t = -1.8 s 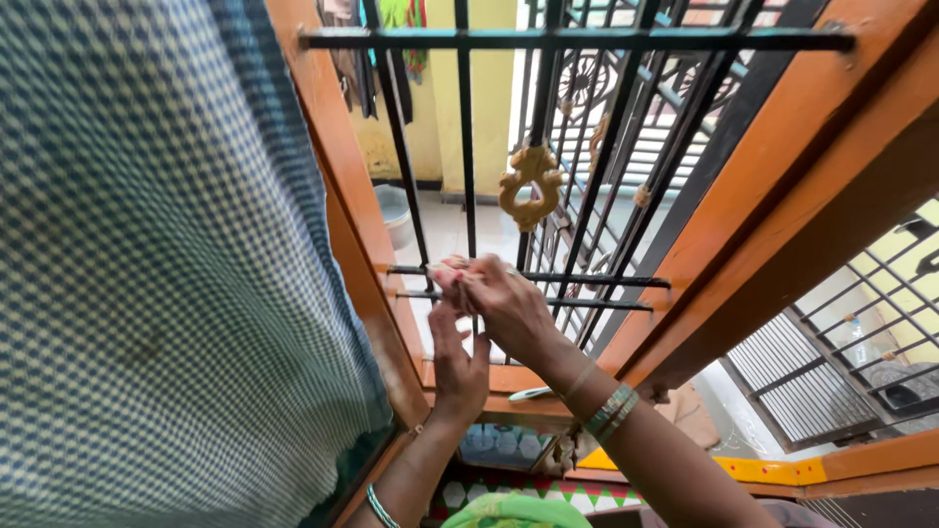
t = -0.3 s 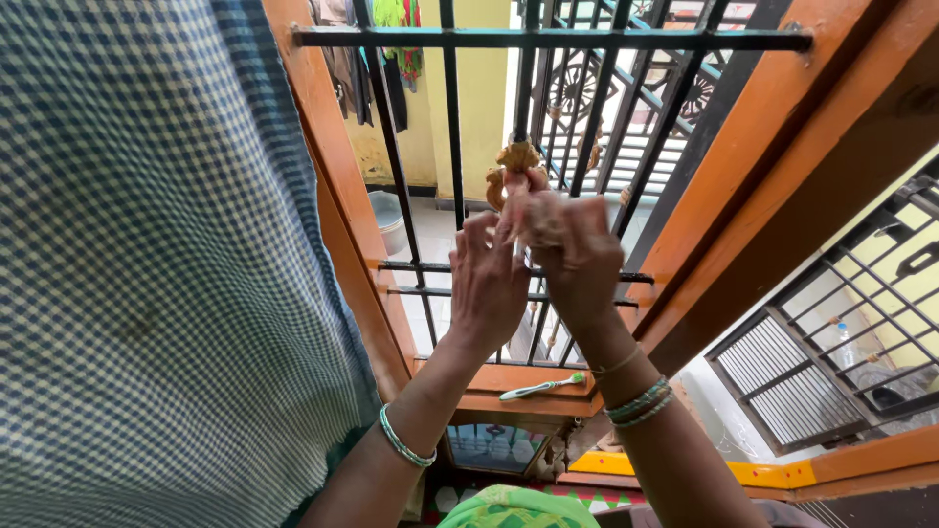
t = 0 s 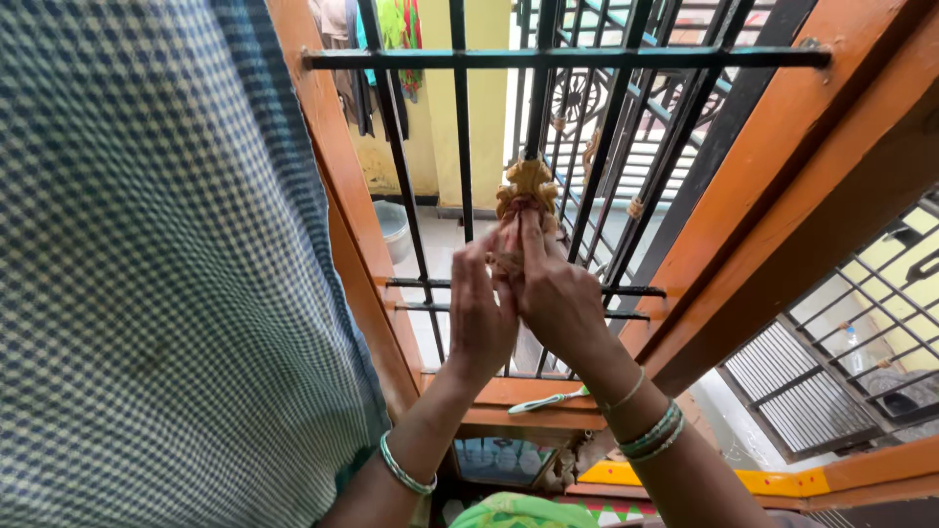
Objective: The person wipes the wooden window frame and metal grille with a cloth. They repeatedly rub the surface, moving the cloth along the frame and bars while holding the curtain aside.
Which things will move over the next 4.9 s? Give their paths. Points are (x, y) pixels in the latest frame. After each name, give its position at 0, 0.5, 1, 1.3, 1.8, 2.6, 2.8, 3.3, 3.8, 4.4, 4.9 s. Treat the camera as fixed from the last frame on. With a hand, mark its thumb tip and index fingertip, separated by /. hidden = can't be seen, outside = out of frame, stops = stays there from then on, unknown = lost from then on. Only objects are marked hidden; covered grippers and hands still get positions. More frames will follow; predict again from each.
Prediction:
pink and beige cleaning rag: (514, 242) (510, 246) (668, 130) (637, 40) outside outside (781, 39) outside outside outside (471, 17)
left hand: (503, 268)/(490, 226) (506, 282)/(478, 228) (559, 257)/(542, 202) (609, 178)/(580, 81) (610, 180)/(616, 48) (649, 136)/(709, 26) (655, 200)/(703, 108) (784, 102)/outside (712, 111)/outside outside (465, 71)/(466, 48)
right hand: (506, 251)/(532, 200) (501, 247)/(517, 204) (681, 163)/(693, 143) (637, 80)/(643, 32) outside outside (717, 64)/(754, 32) outside outside outside (504, 37)/(479, 30)

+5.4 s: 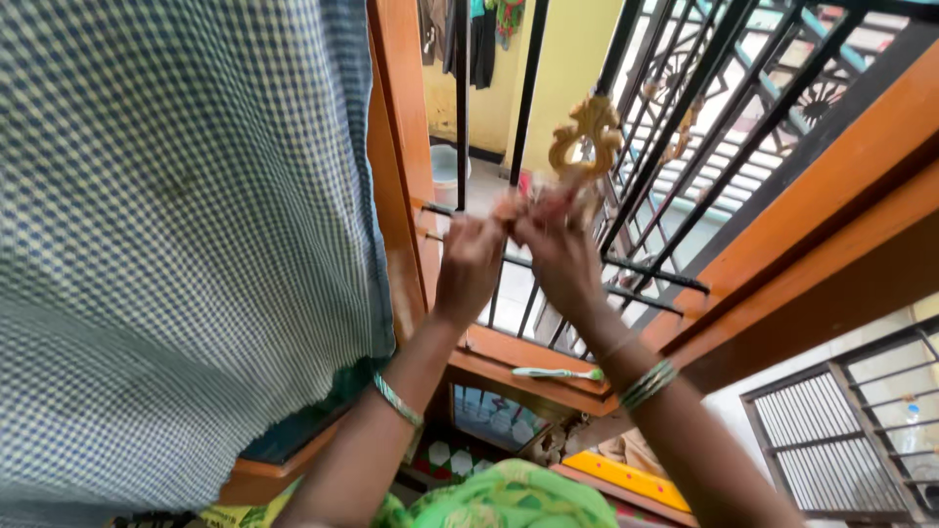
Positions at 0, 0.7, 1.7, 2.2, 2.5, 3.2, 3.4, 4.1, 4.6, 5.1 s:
pink and beige cleaning rag: (540, 208) (496, 354) (386, 110) outside (385, 148) (371, 68) (261, 48) (382, 319) (321, 208) (407, 351)
blue and white checked curtain: (183, 242) (183, 242) (183, 242) outside (31, 180) outside outside outside (79, 329) (116, 326)
left hand: (501, 234)/(499, 236) (485, 350)/(484, 345) (403, 205)/(383, 145) (345, 156)/(295, 48) (404, 217)/(356, 115) (330, 243)/(267, 121) (305, 235)/(214, 118) (301, 302)/(276, 213) (293, 280)/(311, 265) (340, 339)/(361, 326)
right hand: (510, 221)/(510, 221) (511, 340)/(507, 330) (414, 125)/(406, 103) outside (380, 165)/(378, 127) (400, 103)/(401, 56) (297, 9)/outside (394, 313)/(392, 290) (347, 208)/(340, 180) (406, 343)/(407, 336)

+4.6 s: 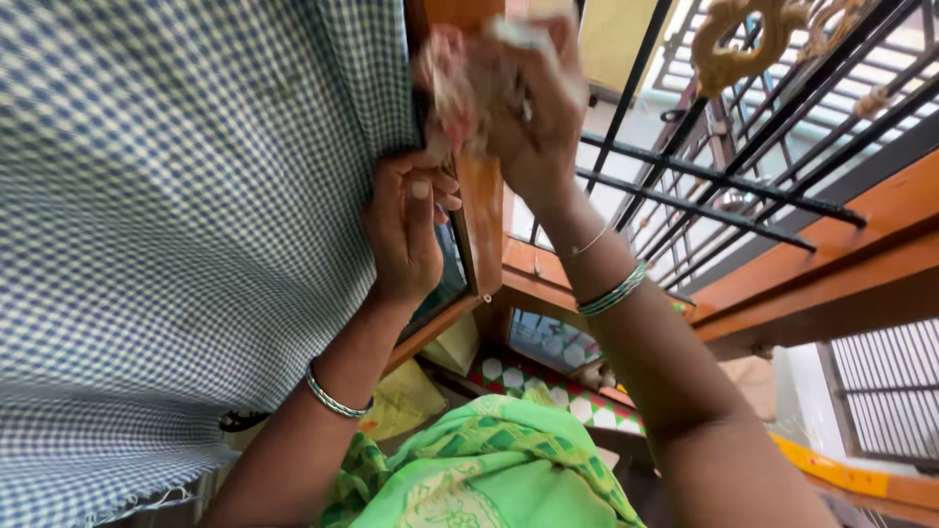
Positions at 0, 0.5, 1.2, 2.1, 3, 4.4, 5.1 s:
pink and beige cleaning rag: (462, 85) (502, 272) (504, 273) (500, 284) (511, 257) (523, 146) (534, 181)
blue and white checked curtain: (191, 227) (220, 224) (241, 246) (303, 277) (298, 249) (277, 217) (280, 222)
left hand: (420, 183)/(435, 166) (462, 257)/(477, 243) (457, 263)/(471, 254) (478, 279)/(477, 271) (479, 268)/(474, 284) (500, 225)/(506, 220) (516, 231)/(513, 218)
right hand: (494, 88)/(493, 43) (502, 264)/(502, 256) (518, 268)/(518, 253) (510, 285)/(507, 270) (506, 260)/(520, 242) (525, 175)/(519, 154) (540, 191)/(542, 168)

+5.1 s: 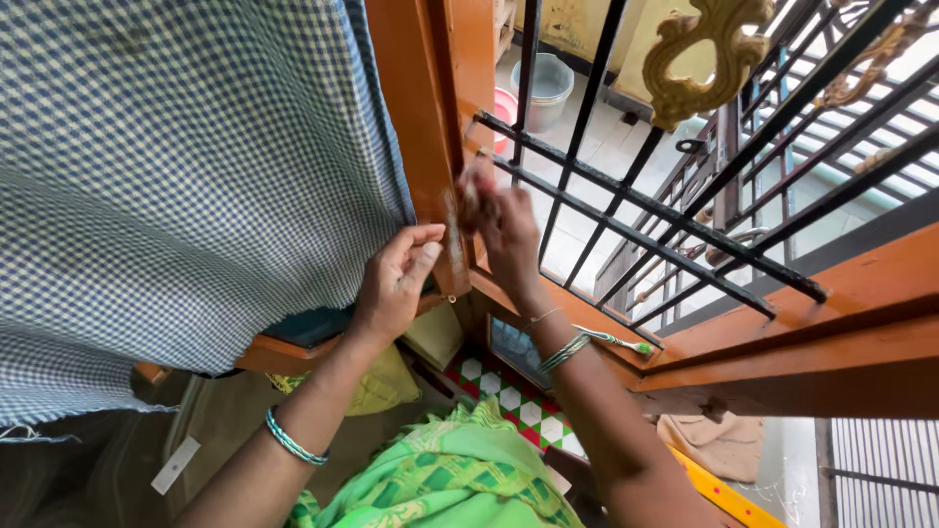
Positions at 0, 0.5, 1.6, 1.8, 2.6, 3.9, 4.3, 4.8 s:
pink and beige cleaning rag: (474, 194) hidden (484, 170) (468, 134) (492, 240) (474, 201) (471, 188) (473, 243)
blue and white checked curtain: (183, 191) (212, 190) (135, 165) stops
left hand: (434, 243)/(441, 228) (448, 219)/(454, 195) (436, 250)/(442, 229) (417, 251)/(425, 228) (440, 277)/(446, 261) (431, 277)/(434, 243) (427, 273)/(435, 238) (439, 283)/(443, 257)

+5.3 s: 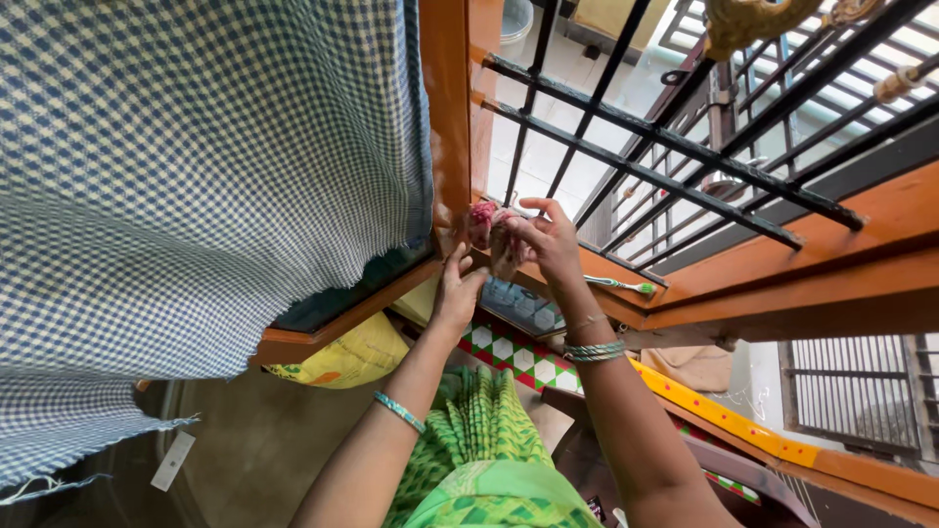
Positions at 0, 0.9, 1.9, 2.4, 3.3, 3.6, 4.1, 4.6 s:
pink and beige cleaning rag: (494, 235) (535, 68) (747, 209) (836, 239) (624, 54) (726, 126) (911, 225) (820, 227)
left hand: (483, 267)/(469, 242) (538, 130)/(522, 88) (747, 242)/(774, 223) (806, 281)/(834, 263) (608, 92)/(605, 44) (703, 170)/(722, 134) (846, 267)/(904, 229) (754, 247)/(792, 210)
right hand: (515, 220)/(522, 210) (543, 137)/(538, 90) (771, 250)/(785, 237) (816, 295)/(829, 284) (614, 102)/(624, 48) (729, 170)/(748, 139) (873, 270)/(896, 251) (780, 244)/(858, 220)

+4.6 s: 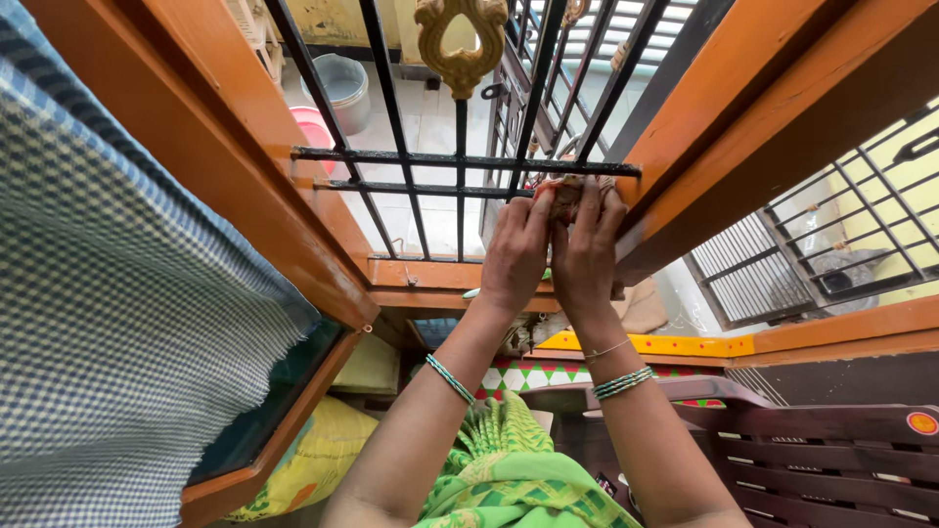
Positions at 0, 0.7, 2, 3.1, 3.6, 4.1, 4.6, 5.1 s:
pink and beige cleaning rag: (572, 194) (566, 193) (459, 226) (382, 210) (376, 197) (309, 167) (398, 191) (541, 284)
left hand: (543, 226)/(548, 189) (531, 212)/(541, 183) (434, 232)/(431, 222) (361, 211)/(355, 202) (366, 213)/(360, 181) (307, 189)/(278, 157) (397, 208)/(386, 194) (494, 231)/(488, 243)
right hand: (555, 218)/(588, 180) (541, 215)/(545, 193) (459, 244)/(450, 243) (405, 229)/(398, 218) (384, 216)/(380, 206) (332, 216)/(296, 189) (430, 209)/(410, 191) (590, 295)/(580, 269)

